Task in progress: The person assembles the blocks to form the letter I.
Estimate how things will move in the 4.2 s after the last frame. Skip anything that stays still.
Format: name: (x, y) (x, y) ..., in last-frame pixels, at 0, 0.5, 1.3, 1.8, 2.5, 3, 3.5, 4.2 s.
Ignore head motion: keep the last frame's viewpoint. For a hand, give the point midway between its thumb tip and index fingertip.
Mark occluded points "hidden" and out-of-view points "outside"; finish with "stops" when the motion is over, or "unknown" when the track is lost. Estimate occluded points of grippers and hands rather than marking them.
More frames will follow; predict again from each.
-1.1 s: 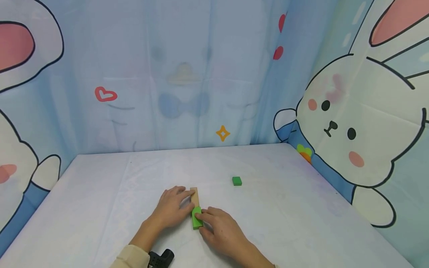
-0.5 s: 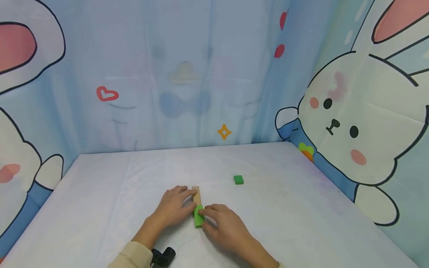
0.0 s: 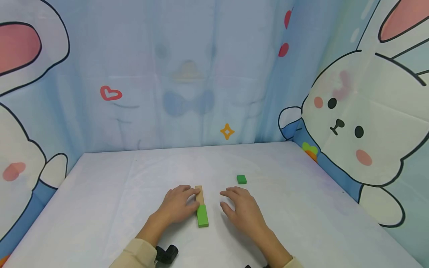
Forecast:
small green square block: (241, 179) (241, 179) (241, 179) (241, 178) (241, 179) (241, 179) (238, 177) (227, 177)
right hand: (233, 197) (244, 186) (254, 175) (255, 174) (255, 176) (254, 177) (251, 176) (240, 175)

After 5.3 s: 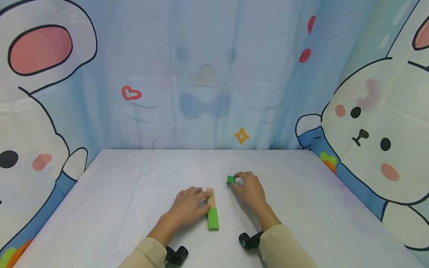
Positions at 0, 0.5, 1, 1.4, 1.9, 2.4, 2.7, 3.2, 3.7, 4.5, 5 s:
small green square block: (231, 180) (226, 179) (221, 179) (219, 179) (217, 180) (213, 180) (211, 180) stops
right hand: (245, 179) (240, 179) (235, 178) (233, 177) (230, 177) (227, 177) (225, 178) (223, 179) (224, 179) (225, 179) (233, 182)

